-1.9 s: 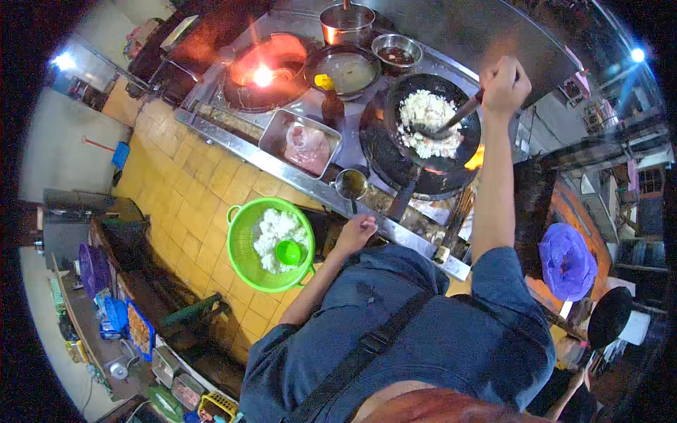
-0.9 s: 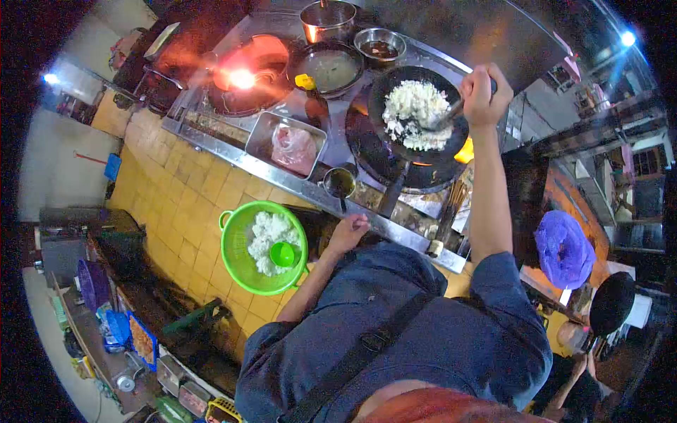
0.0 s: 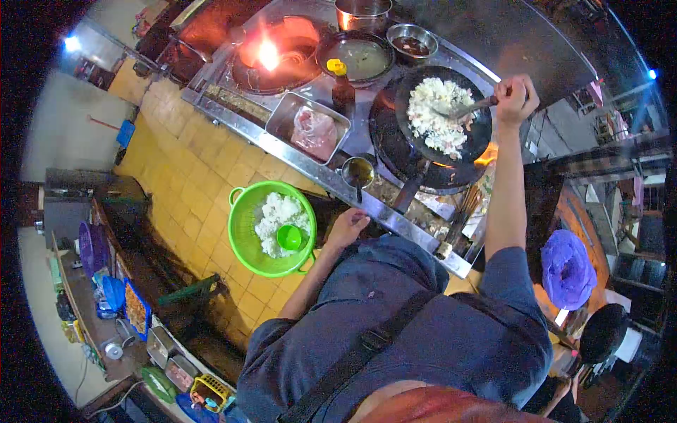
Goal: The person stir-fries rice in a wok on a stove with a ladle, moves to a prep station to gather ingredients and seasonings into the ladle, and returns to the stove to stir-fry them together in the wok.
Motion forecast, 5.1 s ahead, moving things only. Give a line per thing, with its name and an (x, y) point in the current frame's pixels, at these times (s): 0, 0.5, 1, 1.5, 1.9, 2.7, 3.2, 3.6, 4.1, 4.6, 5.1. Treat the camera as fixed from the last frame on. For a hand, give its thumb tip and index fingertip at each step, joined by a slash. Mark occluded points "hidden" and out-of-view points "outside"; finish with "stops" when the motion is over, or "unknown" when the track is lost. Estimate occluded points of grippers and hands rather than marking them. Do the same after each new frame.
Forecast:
long metal ladle with dark handle: (465, 110) (459, 108) (463, 114) (465, 110) (458, 102) (464, 105) (466, 103) (471, 110) (479, 128) (473, 146) (461, 189)
black wok with rice: (442, 114) (442, 114) (442, 114) (442, 114) (442, 114) (442, 114) (442, 114) (442, 114) (442, 114) (446, 114) (440, 139)
left hand: (367, 217)/(363, 212) (365, 218)/(363, 215) (240, 344)/(131, 364) unknown
right hand: (514, 75)/(511, 84) (506, 62)/(499, 74) (483, 62)/(482, 76) (511, 83)/(502, 89) (512, 83)/(504, 92) (509, 75)/(500, 84) (518, 69)/(513, 82) (515, 79)/(505, 88) (516, 85)/(506, 91) (477, 175)/(475, 163) (489, 250)/(491, 224)

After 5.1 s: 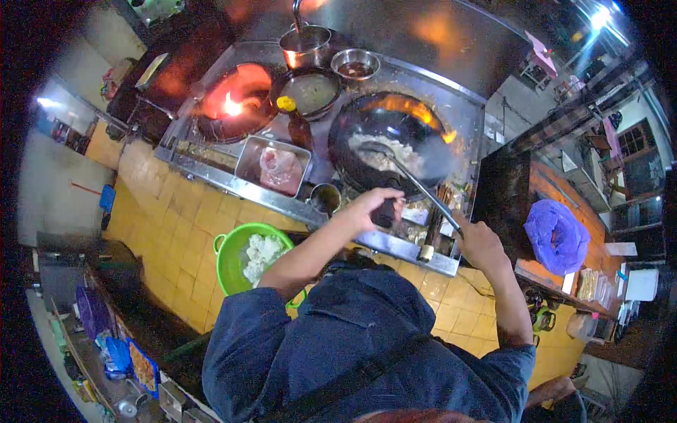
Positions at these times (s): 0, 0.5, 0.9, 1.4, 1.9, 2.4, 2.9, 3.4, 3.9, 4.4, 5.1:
long metal ladle with dark handle: (419, 186) (426, 187) (432, 176) (417, 157) (397, 106) (401, 106) (407, 118) (404, 109) (400, 105) stops
black wok with rice: (389, 146) (395, 149) (397, 145) (393, 125) stops
left hand: (401, 190)/(396, 196) (407, 228)/(405, 234) (404, 227)/(402, 236) (393, 201)/(388, 198) (374, 215)/(366, 214) (369, 230)/(364, 223) (368, 232)/(365, 230) (362, 231)/(357, 230) (364, 232)/(359, 231) (359, 233)/(356, 235) (358, 234)/(356, 236)
right hand: (462, 236)/(458, 210) (455, 244)/(454, 222) (463, 235)/(464, 211) (430, 194)/(431, 201) (438, 61)/(431, 75) (423, 43)/(420, 57) (422, 61)/(419, 78) (433, 59)/(429, 75) (446, 45)/(440, 56) (432, 51)/(424, 66) (419, 47)/(414, 61)

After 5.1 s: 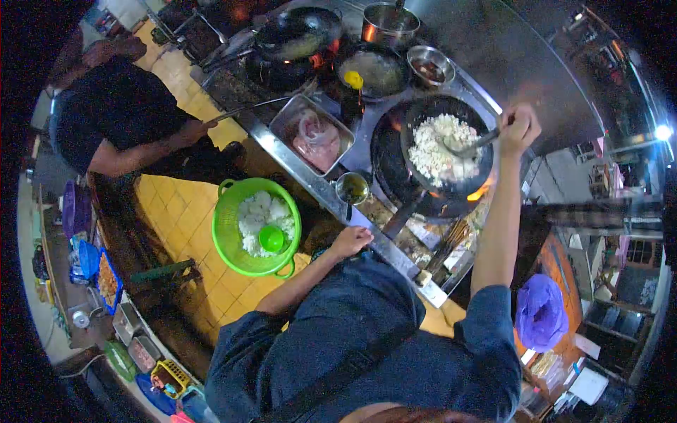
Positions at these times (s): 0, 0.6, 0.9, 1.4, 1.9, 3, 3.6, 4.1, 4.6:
long metal ladle with dark handle: (476, 144) (478, 167) (488, 155) (482, 169) (469, 191) (454, 224) (480, 234) (476, 188) (470, 146)
black wok with rice: (446, 145) (446, 145) (446, 145) (446, 145) (446, 145) (447, 178) (444, 169) (448, 150) (447, 148)
left hand: (371, 238)/(367, 238) (372, 233)/(368, 230) (402, 223)/(408, 225) (417, 273)/(419, 270) (381, 261)/(383, 256) (419, 259)/(415, 266) (409, 235)/(403, 240) (404, 231)/(398, 227) (324, 249)/(321, 248)
right hand: (524, 104)/(512, 113) (529, 119)/(518, 131) (541, 139)/(526, 145) (527, 152)/(514, 156) (469, 227)/(471, 222) (459, 286)/(469, 267) (461, 294)/(473, 281) (500, 215)/(496, 208) (525, 111)/(518, 113)

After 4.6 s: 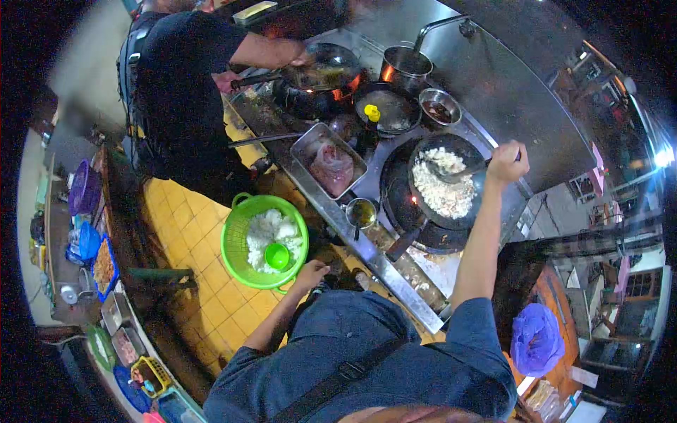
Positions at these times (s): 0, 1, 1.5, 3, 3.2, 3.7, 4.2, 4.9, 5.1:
long metal ladle with dark handle: (469, 171) (473, 169) (477, 180) (473, 171) (469, 175) (479, 192) (478, 198) (480, 177) (473, 178)
left hand: (330, 266)/(327, 266) (335, 244)/(335, 250) (340, 250)/(339, 254) (349, 270)/(341, 267) (351, 273)/(342, 270) (360, 267)/(352, 264) (356, 275)/(349, 271) stops
right hand: (516, 139)/(510, 142) (516, 143)/(508, 150) (509, 139)/(500, 148) (517, 145)/(506, 154) (512, 144)/(503, 152) (518, 150)/(507, 159) (520, 165)/(511, 175) (535, 153)/(524, 160) (527, 144)/(516, 153)

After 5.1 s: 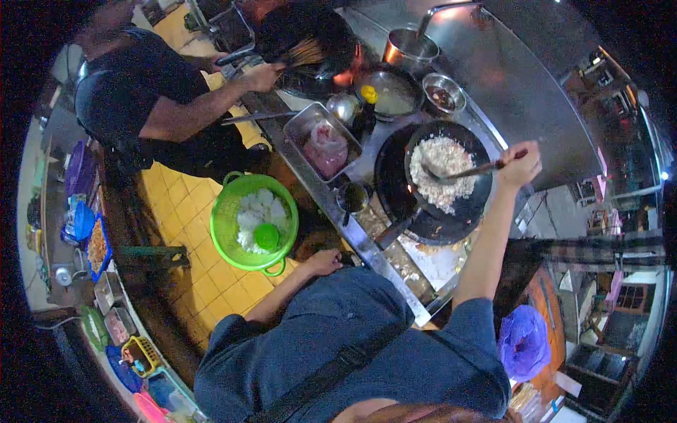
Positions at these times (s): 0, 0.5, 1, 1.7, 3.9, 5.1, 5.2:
long metal ladle with dark handle: (471, 172) (464, 179) (465, 184) (462, 182) (456, 153) (467, 252) (461, 250)
black wok with rice: (446, 169) (446, 169) (446, 169) (446, 169) (446, 169) (468, 211) (468, 225)
left hand: (341, 265)/(337, 257) (344, 263)/(340, 253) (344, 263)/(338, 255) (343, 264)/(338, 255) (336, 272)/(333, 264) (427, 252)/(423, 254) (435, 265)/(430, 267)
right hand: (533, 142)/(521, 151) (529, 152)/(513, 160) (505, 167)/(495, 176) (529, 162)/(512, 168) (519, 137)/(506, 144) (457, 295)/(463, 284) (455, 300)/(463, 288)

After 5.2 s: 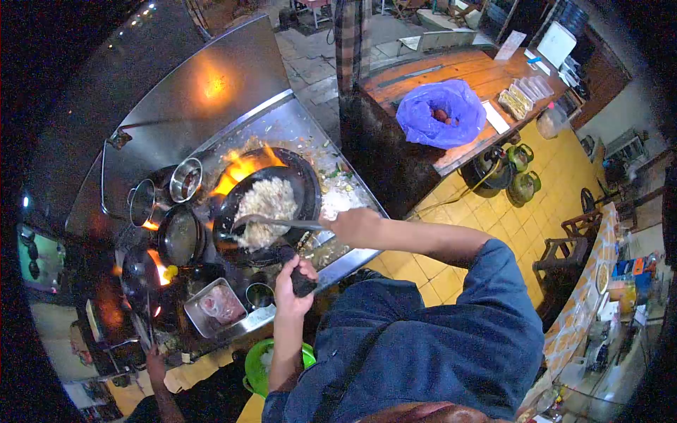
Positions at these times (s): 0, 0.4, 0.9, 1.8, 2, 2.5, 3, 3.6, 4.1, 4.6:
long metal ladle with dark handle: (284, 223) (294, 229) (305, 234) (268, 210) (262, 198) (267, 217) (248, 216) (222, 208) (212, 217) (209, 219)
black wok with rice: (261, 213) (272, 212) (265, 207) (238, 213) (234, 209) (229, 217) stops
left hand: (294, 253)/(296, 258) (316, 275)/(319, 281) (295, 267)/(296, 273) (287, 257)/(286, 258) (291, 255)/(289, 255) (288, 259)/(290, 259) (286, 261)/(286, 262) (286, 257)/(286, 257) (282, 259)/(286, 259) (281, 260)/(285, 260)
right hand: (338, 230)/(330, 217) (338, 247)/(332, 235) (338, 254)/(335, 243) (305, 232)/(311, 231) (296, 214)/(306, 210) (306, 233)/(316, 225) (276, 232)/(289, 228) (232, 169)/(228, 173) (184, 152)/(190, 160) (180, 161)/(189, 169)

